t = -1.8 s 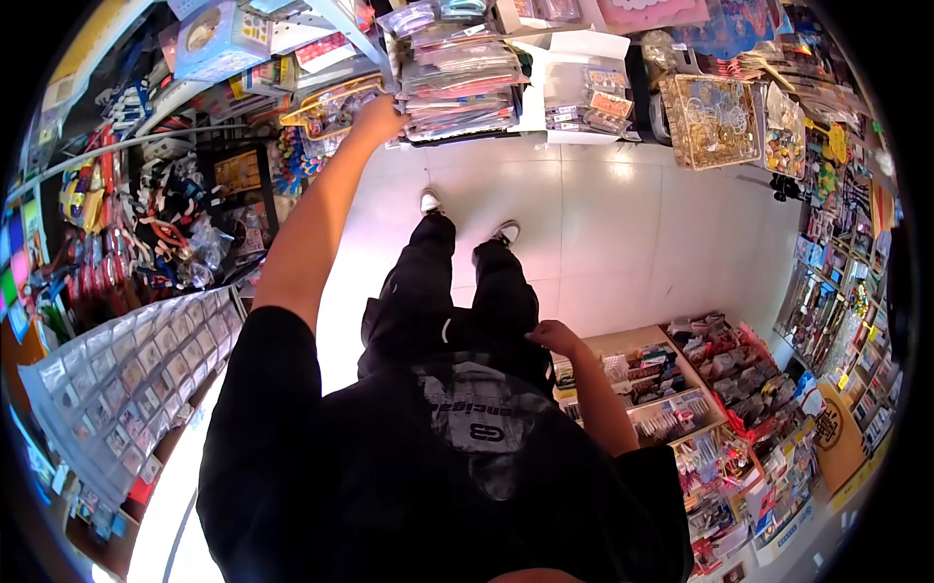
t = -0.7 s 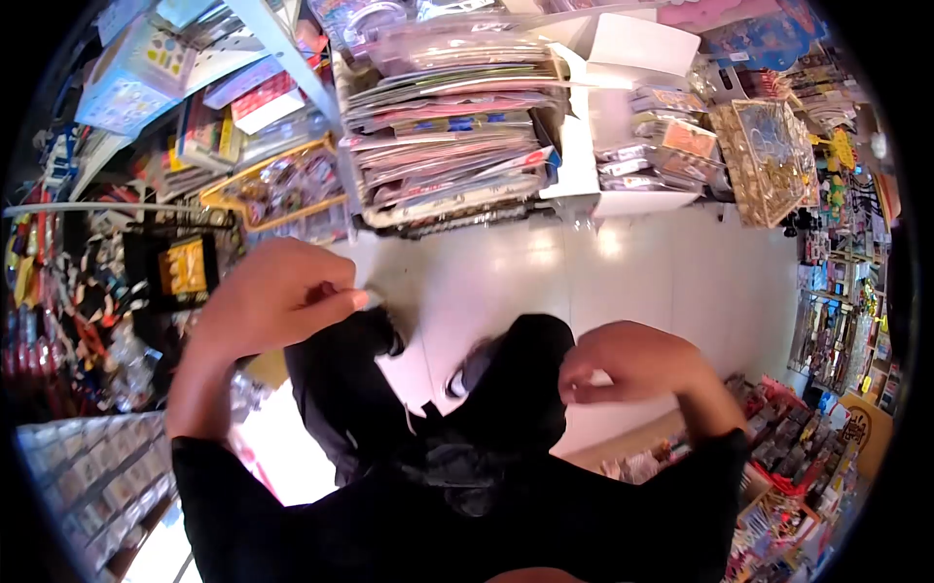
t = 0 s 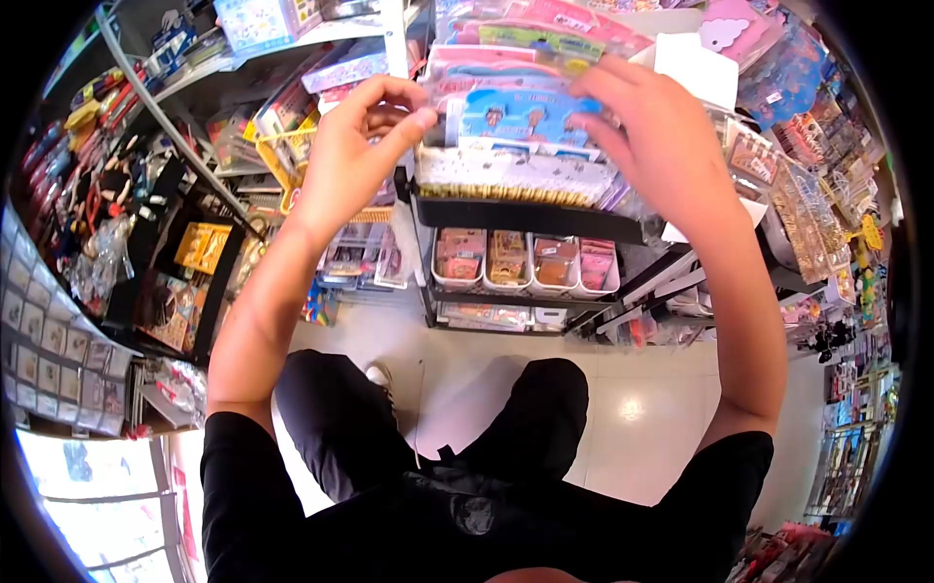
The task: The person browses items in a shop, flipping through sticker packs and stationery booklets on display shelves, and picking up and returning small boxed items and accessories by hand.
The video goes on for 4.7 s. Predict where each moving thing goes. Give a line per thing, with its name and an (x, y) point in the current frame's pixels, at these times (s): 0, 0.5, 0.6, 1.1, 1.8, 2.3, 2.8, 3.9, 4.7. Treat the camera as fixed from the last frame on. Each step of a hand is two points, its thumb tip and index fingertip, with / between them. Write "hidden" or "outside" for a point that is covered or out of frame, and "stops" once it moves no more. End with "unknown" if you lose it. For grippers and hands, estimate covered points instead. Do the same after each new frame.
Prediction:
blue cartoon sticker pack: (518, 117) (518, 100) (516, 98) (519, 107) (508, 93) (503, 92) (508, 90) (517, 98) (522, 93)
bunch of pink sticker packs: (528, 41) (528, 41) (528, 41) (528, 41) (528, 41) (528, 41) (528, 41) (512, 7) (519, 4)
left hand: (430, 119)/(424, 104) (440, 93)/(425, 89) (439, 92)/(424, 92) (434, 112)/(414, 111) (435, 100)/(412, 102) (435, 100)/(420, 98) (474, 105)/(416, 81) (468, 108)/(435, 53) (481, 105)/(440, 42)
right hand: (588, 123)/(584, 94) (572, 90)/(580, 68) (569, 90)/(578, 66) (577, 105)/(596, 88) (556, 87)/(590, 71) (551, 73)/(585, 64) (554, 54)/(601, 58) (531, 25)/(567, 53) (539, 22)/(570, 38)

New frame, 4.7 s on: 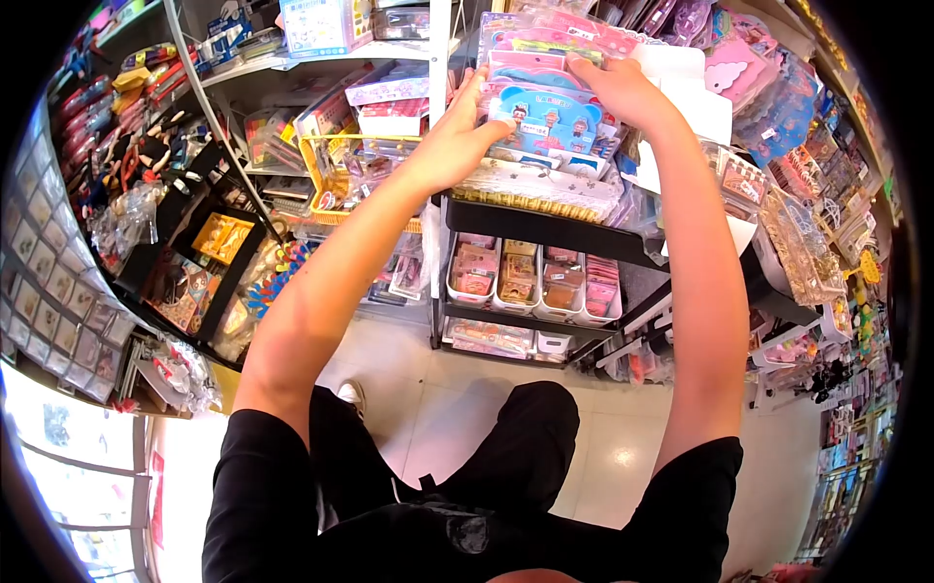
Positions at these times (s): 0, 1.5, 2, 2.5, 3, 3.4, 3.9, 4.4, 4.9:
blue cartoon sticker pack: (546, 118) (551, 119) (550, 124) (554, 139) (550, 134) (552, 140) (542, 142) stops
bunch of pink sticker packs: (549, 44) (549, 40) (533, 43) (545, 68) (515, 65) (552, 72) (526, 67) (539, 77) (536, 78)
left hand: (511, 126)/(481, 70) (515, 123)/(494, 55) (516, 128)/(471, 54) (505, 150)/(468, 67) (503, 150)/(493, 83) (504, 150)/(491, 87) (399, 203)/(402, 133) (391, 264)/(392, 230) (398, 264)/(400, 232)
right hand: (564, 60)/(589, 77) (575, 48)/(623, 63) (568, 35)/(573, 26) (585, 67)/(570, 26) (564, 72)/(556, 45) (585, 73)/(570, 40) (586, 62)/(596, 35) (589, 62)/(590, 59) (513, 19)/(516, 6)

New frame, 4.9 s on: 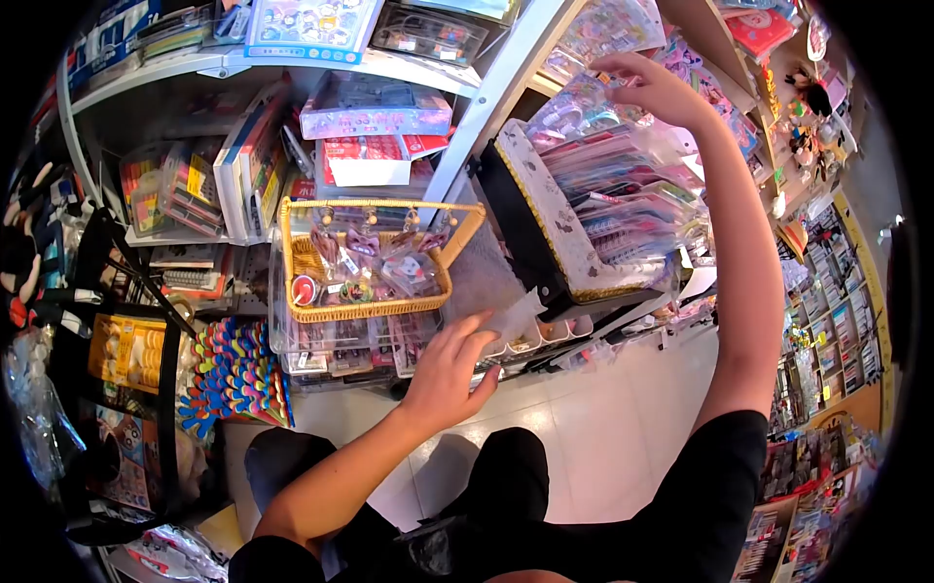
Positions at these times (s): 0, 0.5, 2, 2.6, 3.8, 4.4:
bunch of pink sticker packs: (613, 160) (613, 160) (606, 147) (596, 149) (656, 178) (624, 159)
left hand: (494, 370)/(493, 336) (473, 374)/(469, 340) (482, 377)/(478, 344) (491, 383)/(485, 353) (573, 236)/(584, 209) (571, 164)/(581, 152)
right hand: (610, 95)/(598, 71) (588, 90)/(605, 98) (628, 113)/(630, 92) (625, 144)/(613, 123) (686, 251)/(724, 211) (641, 265)/(670, 265)

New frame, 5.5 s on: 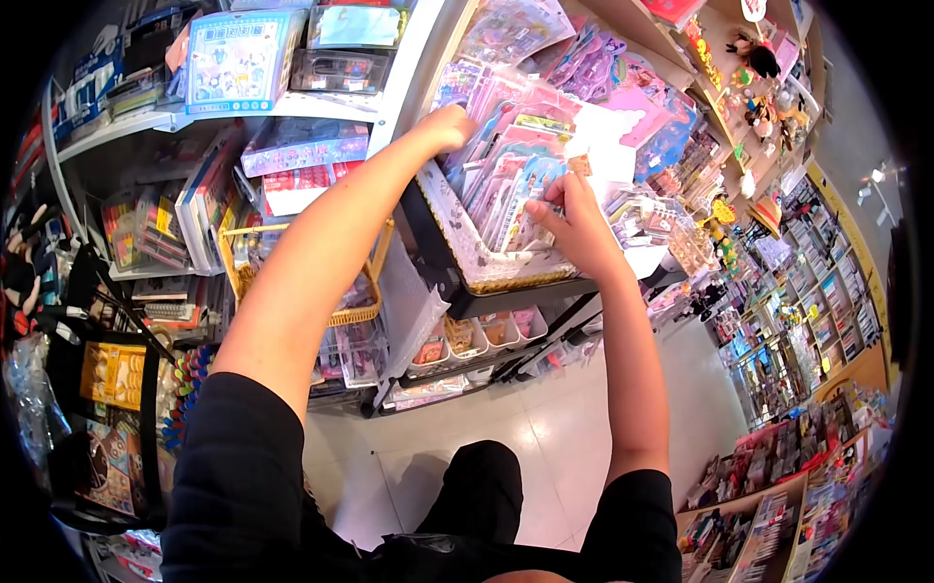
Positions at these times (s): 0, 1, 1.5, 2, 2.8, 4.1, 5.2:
blue cartoon sticker pack: (534, 187) (528, 182) (514, 179) (527, 183) (526, 185) (538, 185) (548, 191)
left hand: (475, 127)/(461, 131) (521, 176)/(502, 104) (505, 178)/(472, 105) (507, 200)/(454, 132) (489, 209)/(465, 170) (541, 268)/(560, 208) (544, 229)/(554, 185)
right hand: (529, 209)/(553, 202) (527, 211)/(550, 194) (522, 209)/(522, 157) (536, 202)/(552, 153) (529, 187)/(552, 184) (555, 190)/(586, 166) (652, 241)/(651, 233)

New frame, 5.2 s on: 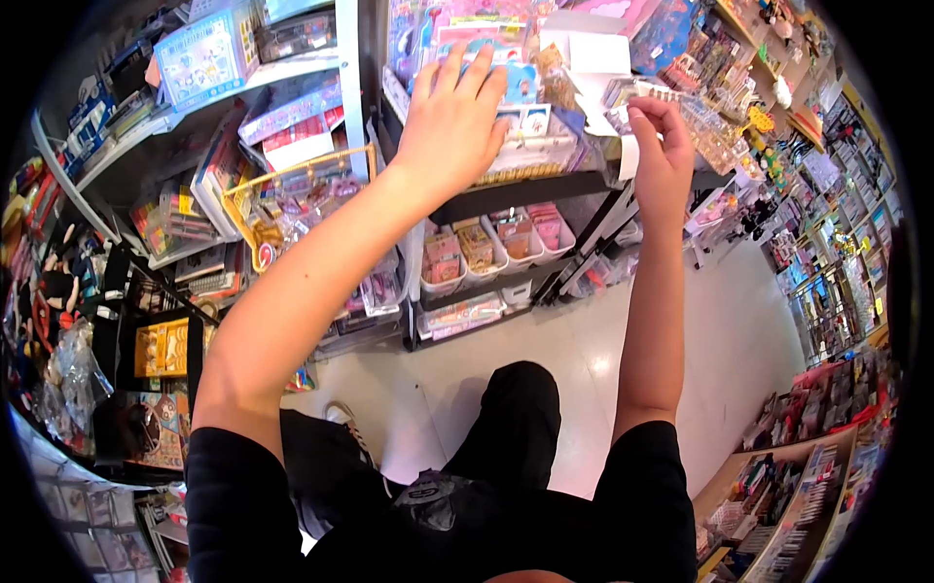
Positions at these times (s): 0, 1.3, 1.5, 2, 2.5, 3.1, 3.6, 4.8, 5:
left hand: (504, 117)/(502, 70) (323, 230)/(302, 185) (283, 285)/(267, 264) (296, 300)/(289, 291) (282, 314)/(278, 307) (242, 361)/(237, 359) (236, 411)/(233, 412) (286, 444)/(279, 451) (285, 434)/(276, 437)
right hand: (633, 112)/(632, 104) (566, 234)/(562, 234) (518, 269)/(517, 269) (463, 311)/(462, 287) (462, 313)/(461, 288) (455, 314)/(459, 288) (455, 312)/(461, 287) (421, 352)/(423, 341) (469, 362)/(470, 356)

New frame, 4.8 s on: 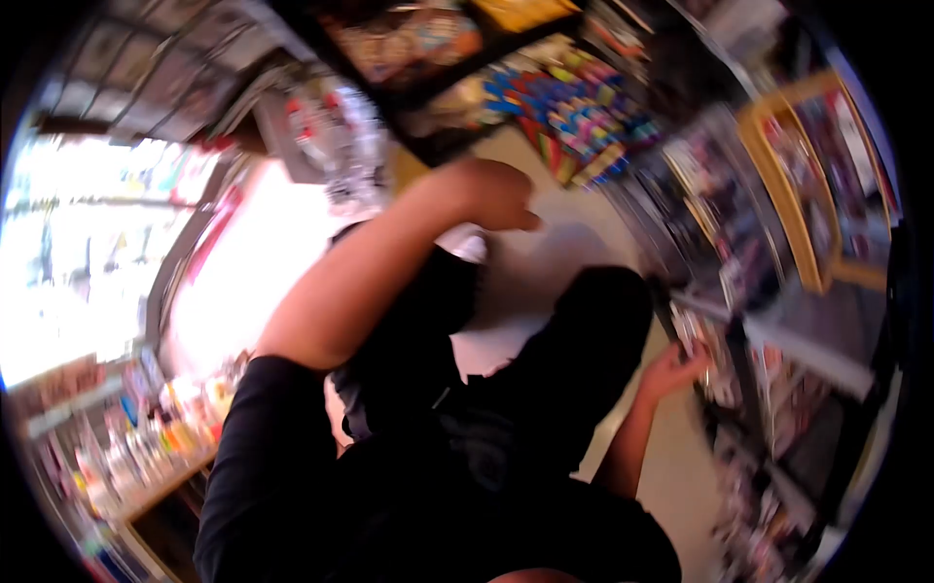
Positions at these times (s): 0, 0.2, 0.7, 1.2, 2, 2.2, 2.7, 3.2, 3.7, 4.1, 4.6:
stack of teal cartoon booklets: (696, 347) (696, 347) (696, 347) (696, 347) (712, 339) (712, 342) (712, 351) (714, 359) (695, 384) (636, 369) (603, 334)
purple sticker pack: hidden hidden hidden hidden hidden hidden hidden hidden hidden (717, 381) (697, 377)
left hand: (535, 230)/(507, 212) (545, 219)/(527, 203) (620, 285)/(612, 270) (654, 352)/(661, 350) (713, 309)/(702, 276) (716, 315)/(705, 300) (723, 323)/(716, 321) (728, 326)/(728, 320) (700, 359)/(697, 356) (655, 350)/(647, 333) (616, 302)/(621, 285)
right hand: (680, 340)/(693, 339) (660, 372)/(666, 373) (587, 397)/(613, 403) (611, 412)/(608, 413) (724, 359)/(712, 359) (720, 362)/(709, 361) (717, 369)/(712, 366) (698, 373)/(701, 367) (720, 392)/(722, 380) (715, 392)/(716, 378) (710, 409)/(710, 399)

